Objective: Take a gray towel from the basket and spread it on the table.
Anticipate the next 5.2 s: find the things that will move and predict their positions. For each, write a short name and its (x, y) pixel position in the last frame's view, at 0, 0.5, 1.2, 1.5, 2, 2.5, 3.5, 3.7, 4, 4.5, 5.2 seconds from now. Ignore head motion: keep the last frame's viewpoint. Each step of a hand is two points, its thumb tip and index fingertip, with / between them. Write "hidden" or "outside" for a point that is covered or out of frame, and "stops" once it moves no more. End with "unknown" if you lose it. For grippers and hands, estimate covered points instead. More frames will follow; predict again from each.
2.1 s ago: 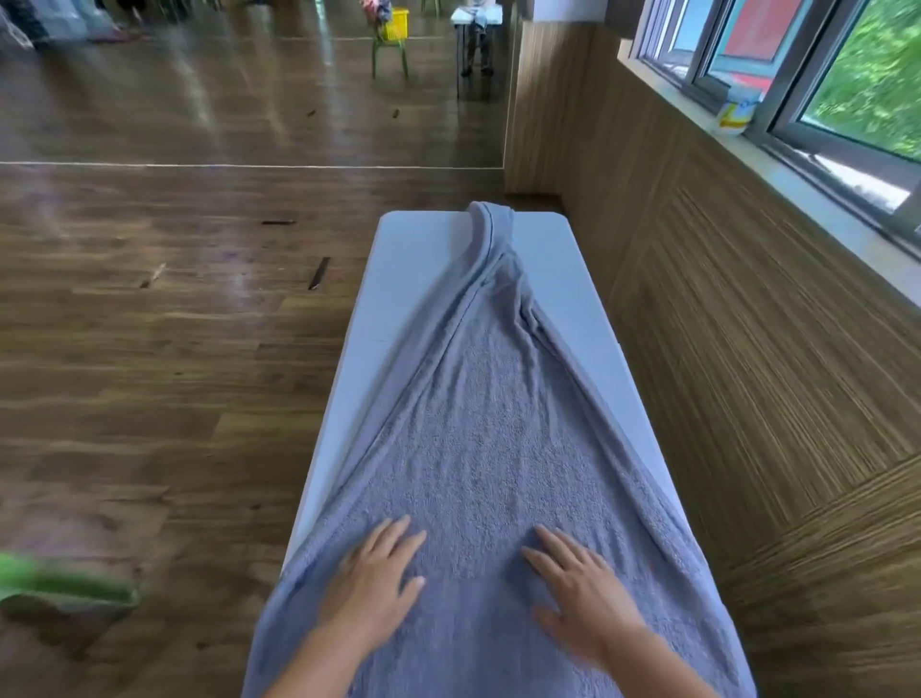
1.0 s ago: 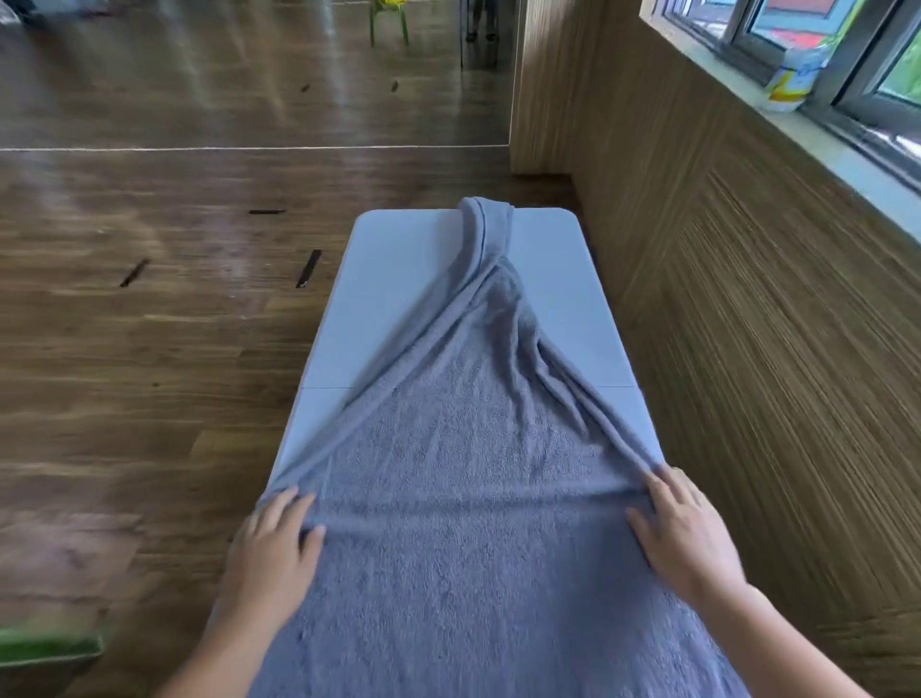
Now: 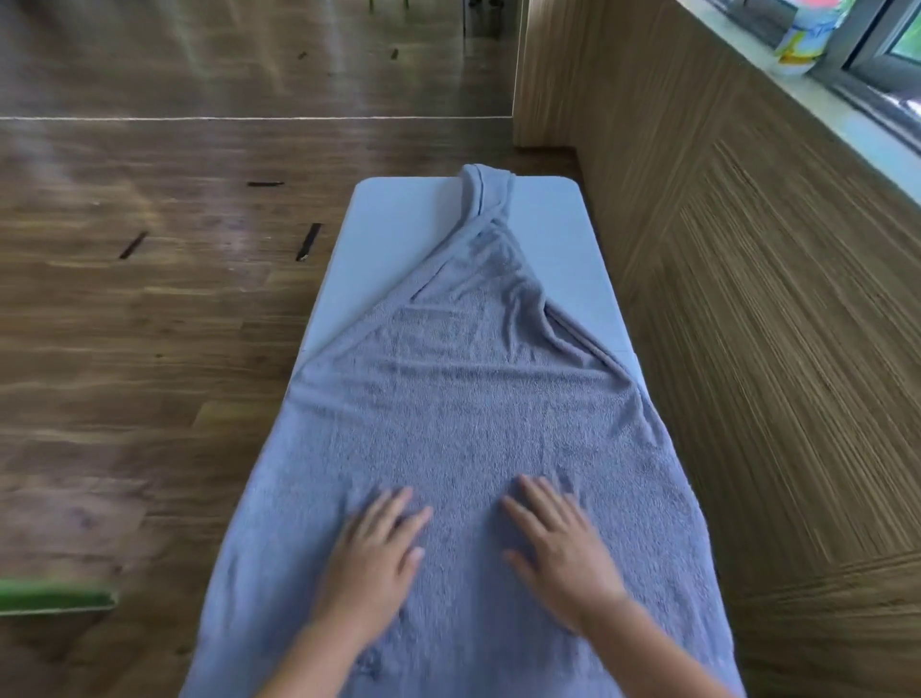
large gray towel: (475, 446) (466, 498) (475, 513) (473, 522) (447, 352) (447, 352) (447, 352) (447, 352) (447, 352) (447, 352) (472, 367)
left hand: (418, 553)/(424, 517) (441, 674)/(441, 612) outside outside outside outside outside (101, 181)/(123, 183) (234, 143)/(251, 149) (400, 146)/(407, 151) (486, 191)/(487, 197)
right hand: (509, 553)/(508, 500) (520, 692)/(517, 614) outside outside outside outside (96, 276)/(120, 260) (190, 239)/(211, 226) (281, 210)/(302, 201) (418, 218)/(439, 219) (440, 257)/(440, 262)

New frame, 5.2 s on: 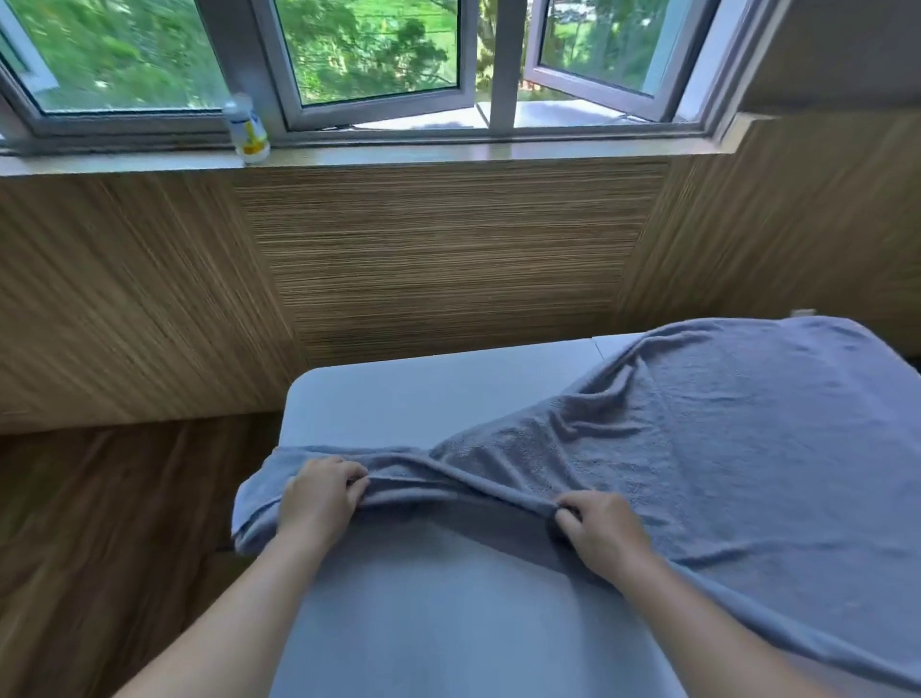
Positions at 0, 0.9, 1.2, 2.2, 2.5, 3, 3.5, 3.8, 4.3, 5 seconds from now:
large gray towel: (705, 453) (662, 556) (675, 543) (586, 459) (569, 455) (583, 505) (577, 501) (567, 484) (563, 487) (537, 458)
left hand: (364, 476)/(365, 478) outside (330, 659)/outside (352, 445)/(352, 441) (349, 394)/(344, 394) (398, 474)/(392, 456) (405, 437)/(399, 431) (332, 420)/(339, 415) (400, 432)/(403, 429) (303, 326)/(303, 316)
right hand: (561, 516)/(559, 520) outside (586, 615)/(602, 630) (565, 400)/(551, 396) (559, 371)/(566, 366) (562, 449)/(579, 443) (537, 421)/(533, 411) (578, 370)/(576, 371) (585, 371)/(577, 370) (597, 323)/(595, 320)

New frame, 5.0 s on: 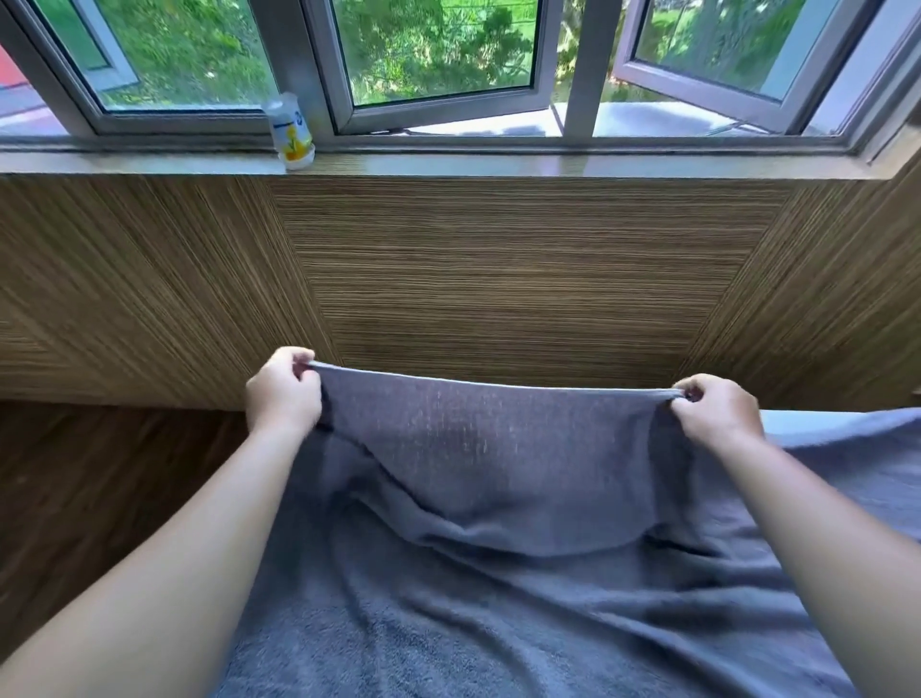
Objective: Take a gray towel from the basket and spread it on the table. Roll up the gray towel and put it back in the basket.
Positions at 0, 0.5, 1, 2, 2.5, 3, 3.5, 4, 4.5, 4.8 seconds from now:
large gray towel: (576, 547) (618, 572) stops
left hand: (309, 373)/(312, 359) (335, 581)/(340, 536) outside outside unknown
right hand: (675, 403)/(672, 397) (604, 565)/(602, 537) outside unknown

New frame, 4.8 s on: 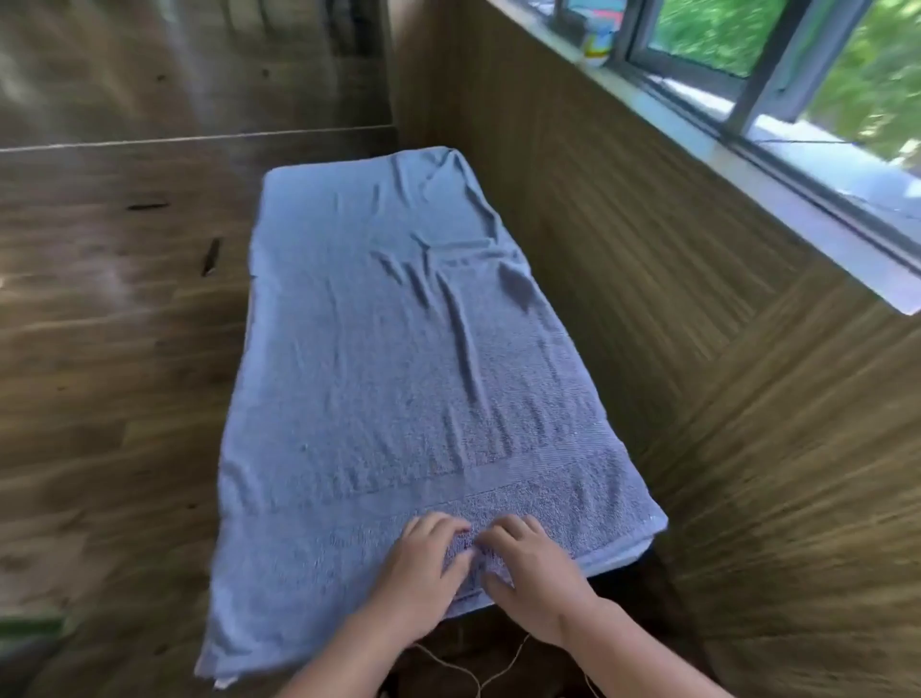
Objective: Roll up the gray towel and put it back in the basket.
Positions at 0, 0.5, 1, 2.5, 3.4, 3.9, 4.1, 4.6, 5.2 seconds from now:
large gray towel: (410, 374) (418, 366) (409, 367) (414, 350) (409, 336) stops
left hand: (472, 551)/(474, 531) (269, 691)/(276, 649) (216, 667)/(229, 654) (215, 624)/(223, 625) (240, 577)/(247, 578) (245, 527)/(254, 513) (261, 548)/(268, 523) (246, 506)/(256, 497) (275, 527)/(276, 531)
right hand: (487, 570)/(474, 541) (640, 563)/(629, 547) (676, 551)/(676, 548) (643, 514)/(634, 513) (617, 485)/(616, 484) (609, 445)/(598, 436) (611, 481)/(598, 460) (599, 435)/(589, 436) (578, 447)/(577, 451)

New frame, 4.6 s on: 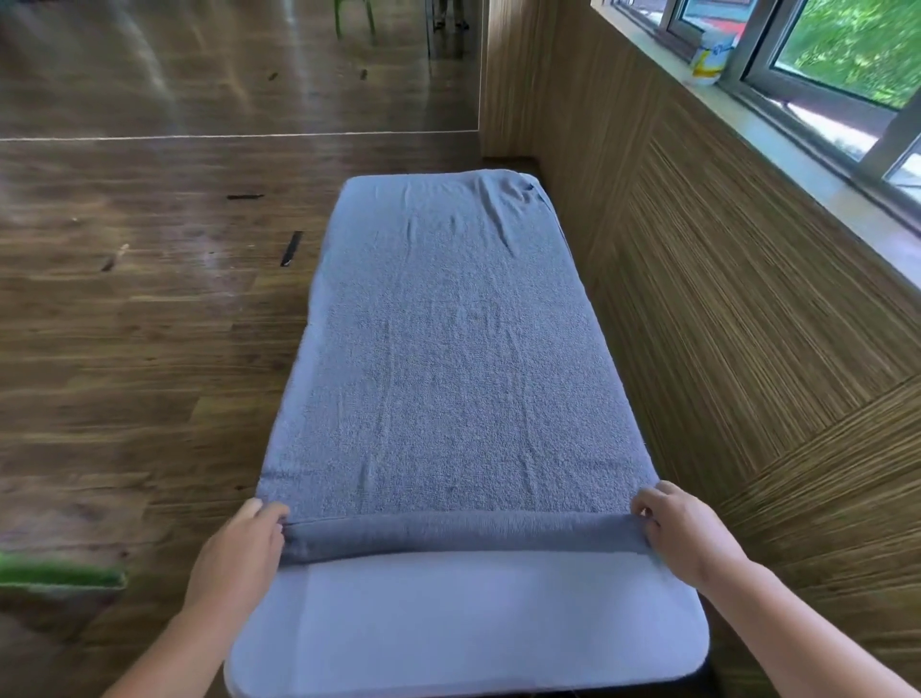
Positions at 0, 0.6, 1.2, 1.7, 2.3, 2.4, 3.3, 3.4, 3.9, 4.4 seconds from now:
left hand: (269, 536)/(280, 529) (293, 567)/(293, 570) (363, 556)/(372, 534) (354, 534)/(370, 519) (366, 534)/(373, 521) (361, 539)/(374, 529) (351, 558)/(360, 538) (351, 551)/(351, 547) (351, 547)/(361, 522) (348, 518)/(348, 516)
right hand: (651, 521)/(639, 521) (625, 534)/(623, 536) (579, 565)/(569, 544) (581, 531)/(567, 524) (575, 525)/(564, 519) (587, 546)/(569, 528) (587, 552)/(588, 546) (578, 532)/(587, 540) (588, 557)/(586, 548) (600, 511)/(591, 506)

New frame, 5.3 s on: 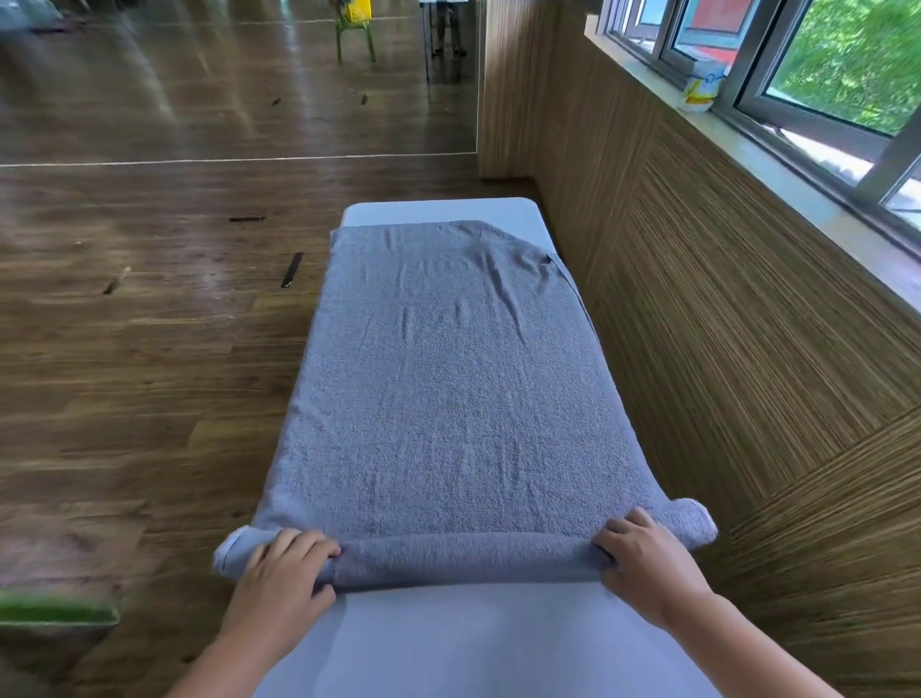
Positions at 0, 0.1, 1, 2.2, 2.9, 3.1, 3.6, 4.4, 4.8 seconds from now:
large gray towel: (453, 413) (455, 420) (454, 425) (459, 429) (460, 432) (460, 429) (459, 435) (459, 436) (460, 446)
left hand: (327, 599)/(334, 571) (322, 597)/(326, 583) (336, 593)/(333, 586) (332, 583)/(331, 580) (330, 575)/(333, 566) (336, 584)/(336, 562) (326, 567)/(329, 559) (337, 569)/(341, 555) (327, 582)/(323, 577)
right hand: (611, 576)/(615, 578) (604, 566)/(621, 577) (593, 550)/(607, 563) (595, 543)/(601, 545) (596, 546)/(597, 548) (611, 570)/(597, 552) (603, 541)/(601, 542) (602, 554)/(594, 549) (592, 547)/(607, 556)

